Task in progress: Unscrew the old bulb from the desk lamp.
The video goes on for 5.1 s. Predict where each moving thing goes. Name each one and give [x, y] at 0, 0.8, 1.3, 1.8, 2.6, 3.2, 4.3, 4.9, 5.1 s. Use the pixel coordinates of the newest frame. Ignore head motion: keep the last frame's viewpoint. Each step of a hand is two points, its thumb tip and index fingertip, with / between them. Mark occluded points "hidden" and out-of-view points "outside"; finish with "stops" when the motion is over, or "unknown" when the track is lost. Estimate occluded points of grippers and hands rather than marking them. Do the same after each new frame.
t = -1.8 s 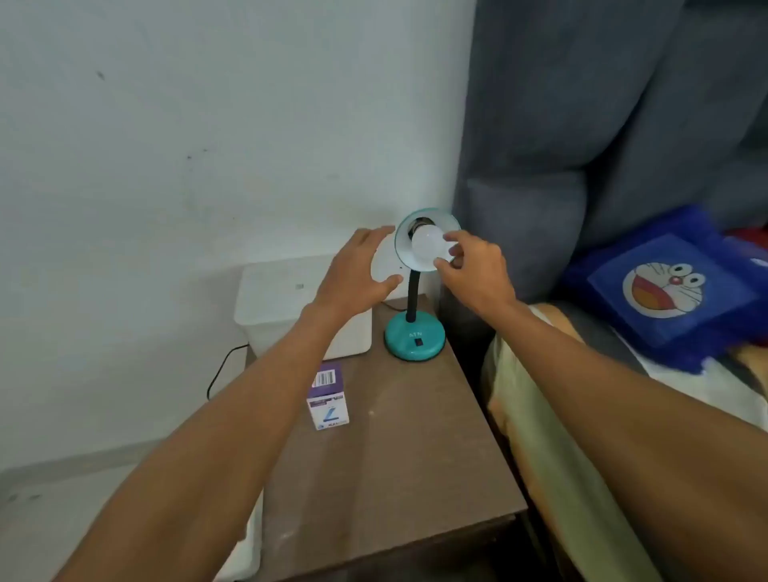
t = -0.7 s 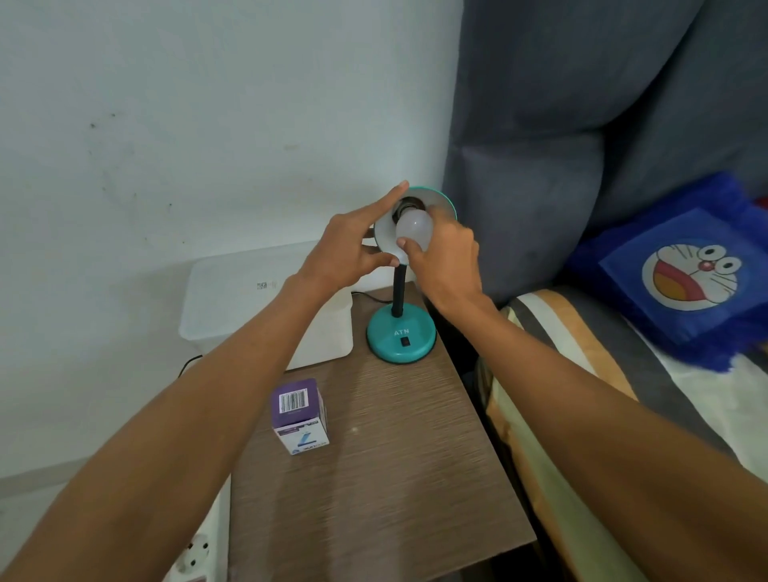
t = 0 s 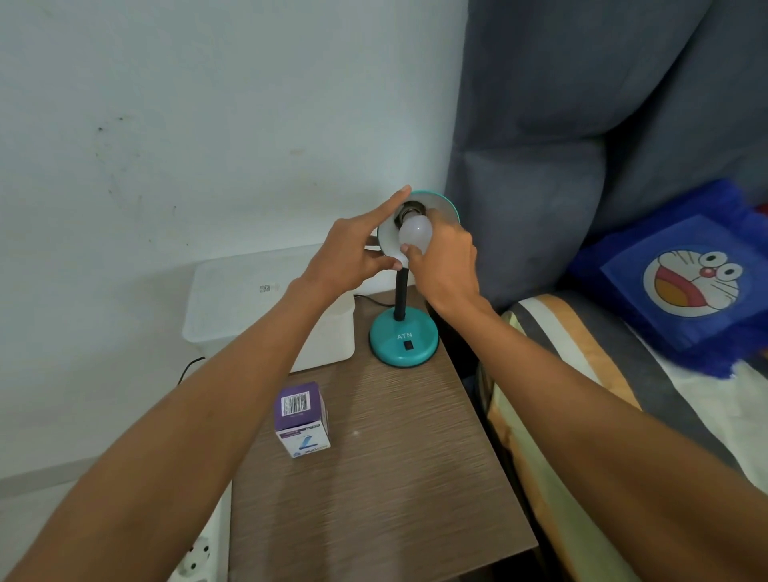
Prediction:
white light bulb: [415, 230] [412, 234] [412, 233] [411, 238] [411, 234] [411, 236] [425, 241] [383, 350] [369, 387]
left hand: [405, 268]/[405, 191] [402, 268]/[406, 189] [401, 267]/[406, 190] [402, 267]/[405, 189] [401, 267]/[406, 189] [400, 267]/[403, 190] [397, 269]/[390, 180] [314, 405]/[293, 364] [315, 448]/[270, 385]
right hand: [406, 247]/[424, 212] [413, 256]/[418, 209] [405, 251]/[422, 209] [414, 260]/[409, 215] [405, 253]/[414, 207] [409, 258]/[419, 213] [420, 266]/[422, 215] [380, 357]/[394, 307] [369, 393]/[380, 343]

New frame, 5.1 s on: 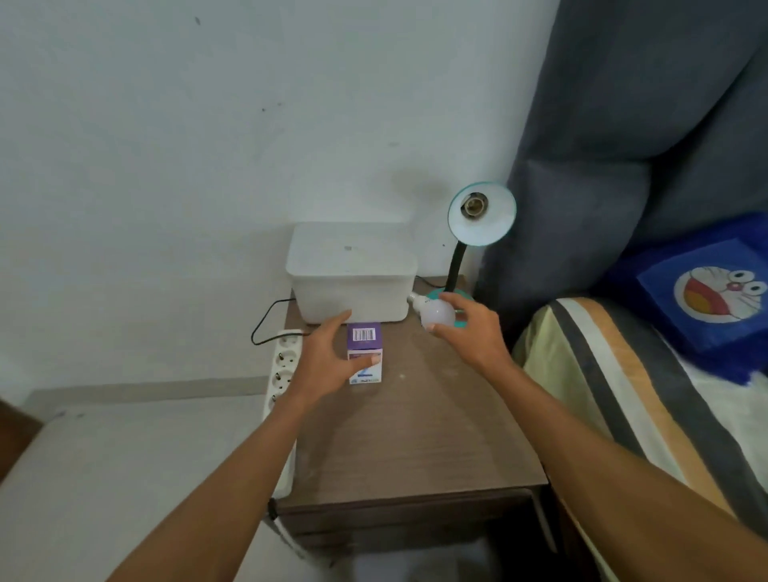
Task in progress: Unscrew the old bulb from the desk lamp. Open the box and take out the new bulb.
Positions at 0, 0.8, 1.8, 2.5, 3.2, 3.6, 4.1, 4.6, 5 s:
white light bulb: [434, 312] [408, 330] [371, 338] stops
left hand: [382, 359]/[350, 313] [369, 365]/[349, 321] stops
right hand: [428, 328]/[440, 294] [419, 352]/[426, 326] [371, 341]/[363, 329] [365, 345]/[359, 330] [368, 315]/[364, 314] [368, 302]/[370, 293] [362, 339]/[363, 317] [366, 339]/[369, 330] [366, 340]/[359, 328]

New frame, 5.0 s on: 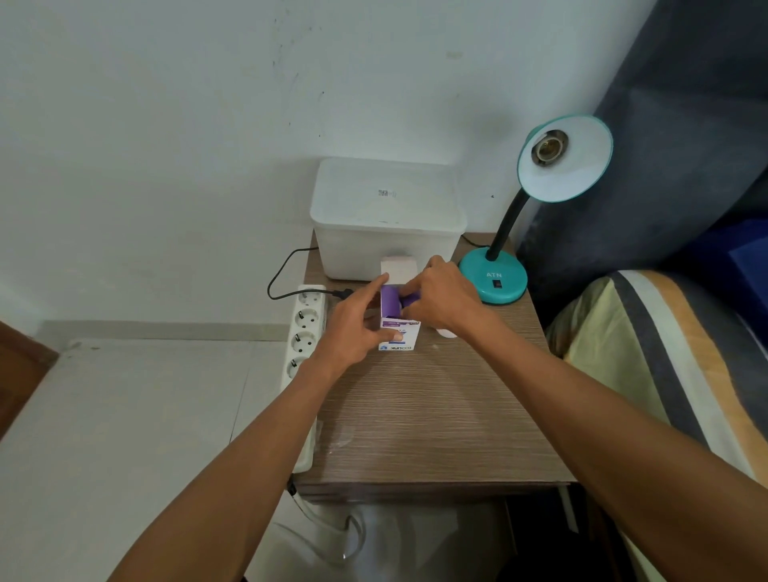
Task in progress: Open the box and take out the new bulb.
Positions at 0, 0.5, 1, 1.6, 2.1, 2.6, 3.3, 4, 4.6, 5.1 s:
white light bulb: hidden hidden [392, 291] [429, 262] [437, 314] [455, 329] [455, 339] [452, 340] [483, 298] [506, 279]
purple and white bulb carton: [400, 318] [398, 319] [398, 319] [400, 316] [398, 314] [400, 314] [400, 316] [402, 315] [394, 289] [406, 295]
left hand: [403, 338]/[386, 275] [402, 340]/[386, 277] [400, 340]/[386, 276] [399, 338]/[392, 278] [399, 336]/[370, 269] [404, 336]/[387, 277] [400, 335]/[385, 277] [400, 332]/[401, 281] [388, 303]/[387, 262] [398, 305]/[380, 250]
right hand: [401, 305]/[393, 290] [389, 307]/[388, 290] [388, 298]/[394, 283] [438, 231]/[440, 225] [425, 252]/[417, 257] [422, 291]/[420, 288] [416, 305]/[412, 294] [442, 304]/[439, 290] [469, 261]/[486, 259] [497, 260]/[505, 237]

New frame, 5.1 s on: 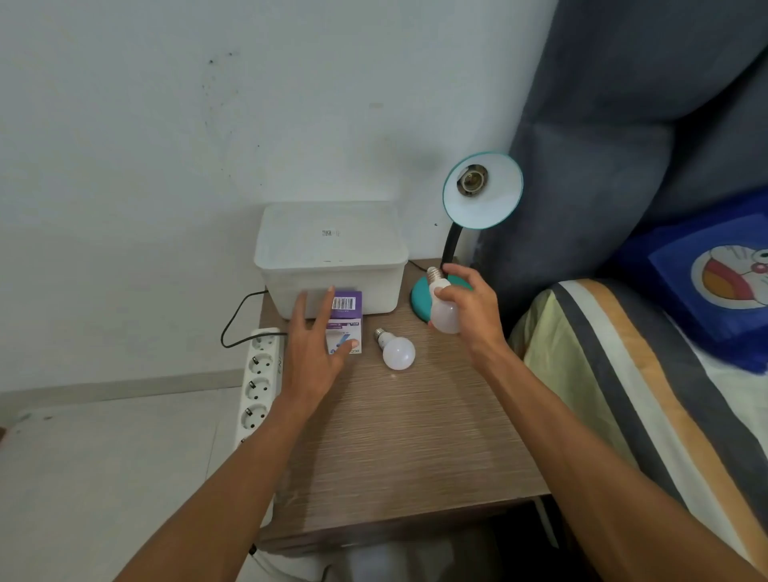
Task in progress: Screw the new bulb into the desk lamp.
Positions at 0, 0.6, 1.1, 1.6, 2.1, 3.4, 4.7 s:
white light bulb: [444, 306] [501, 202] [491, 197] [482, 197] stops
left hand: [350, 340]/[326, 289] [464, 250]/[454, 158] [472, 228]/[467, 153] [471, 226]/[469, 154] stops
right hand: [432, 289]/[439, 266] [481, 209]/[510, 184] [480, 208]/[500, 173] [477, 208]/[496, 176] [482, 188]/[499, 175] [483, 181]/[511, 191] [470, 195]/[507, 170]

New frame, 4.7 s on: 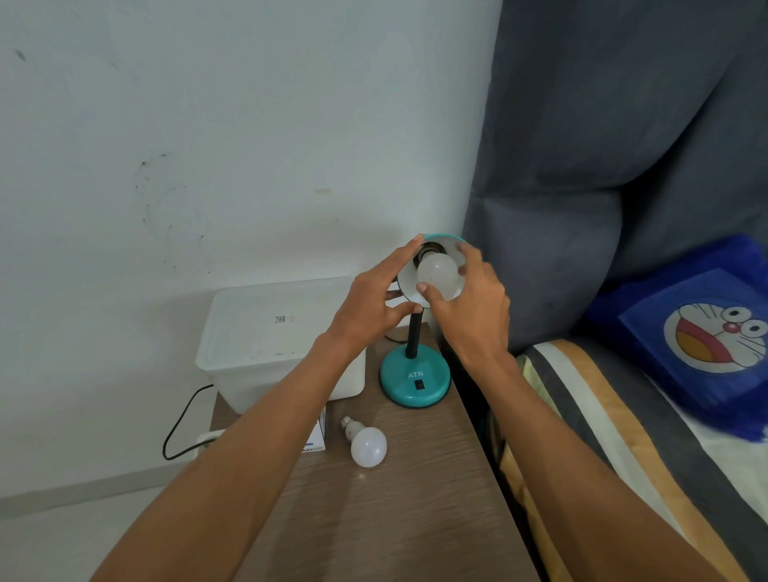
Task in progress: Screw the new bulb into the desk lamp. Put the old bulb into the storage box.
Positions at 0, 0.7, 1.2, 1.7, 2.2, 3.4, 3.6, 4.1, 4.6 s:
white storage box lid: [278, 320] [278, 320] [278, 320] [278, 320] [279, 320] [294, 539] outside outside outside
left hand: [424, 305]/[418, 237] [426, 305]/[420, 239] [397, 303]/[370, 225] [246, 337]/[200, 297] [261, 371]/[231, 306] outside/[204, 528] outside outside outside/[234, 576]
right hand: [422, 279]/[459, 249] [429, 271]/[456, 249] [426, 247]/[437, 230] [305, 326]/[342, 287] [294, 356]/[343, 305] outside/[383, 478] outside/[395, 546] outside/[433, 534] outside/[422, 529]

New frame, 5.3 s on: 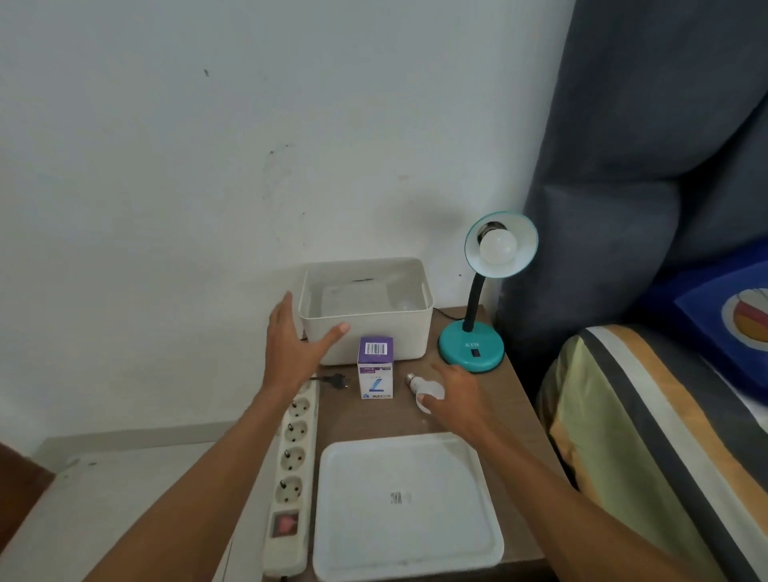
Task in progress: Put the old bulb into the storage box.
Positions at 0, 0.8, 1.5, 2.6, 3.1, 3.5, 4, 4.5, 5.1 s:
white light bulb: [427, 392] [425, 359] [369, 293] [373, 308] [373, 308] [373, 308] [373, 308] [373, 308] hidden
white storage box lid: [403, 502] [403, 502] [403, 502] [403, 502] [403, 502] [406, 501] [416, 508] [428, 482] [379, 334]
left hand: [345, 324]/[287, 293] [354, 313]/[302, 278] [354, 314]/[313, 281] [356, 314]/[318, 279] [362, 398]/[330, 359] [409, 513]/[343, 455] [412, 515]/[347, 472] [406, 501]/[341, 452] [354, 357]/[296, 308]
right hand: [418, 395]/[438, 361] [419, 372]/[420, 343] [366, 305]/[367, 281] [375, 299]/[378, 289] [419, 350]/[421, 329] [455, 483]/[465, 443] [474, 508]/[483, 462] [485, 476]/[504, 426] [423, 333]/[454, 291]

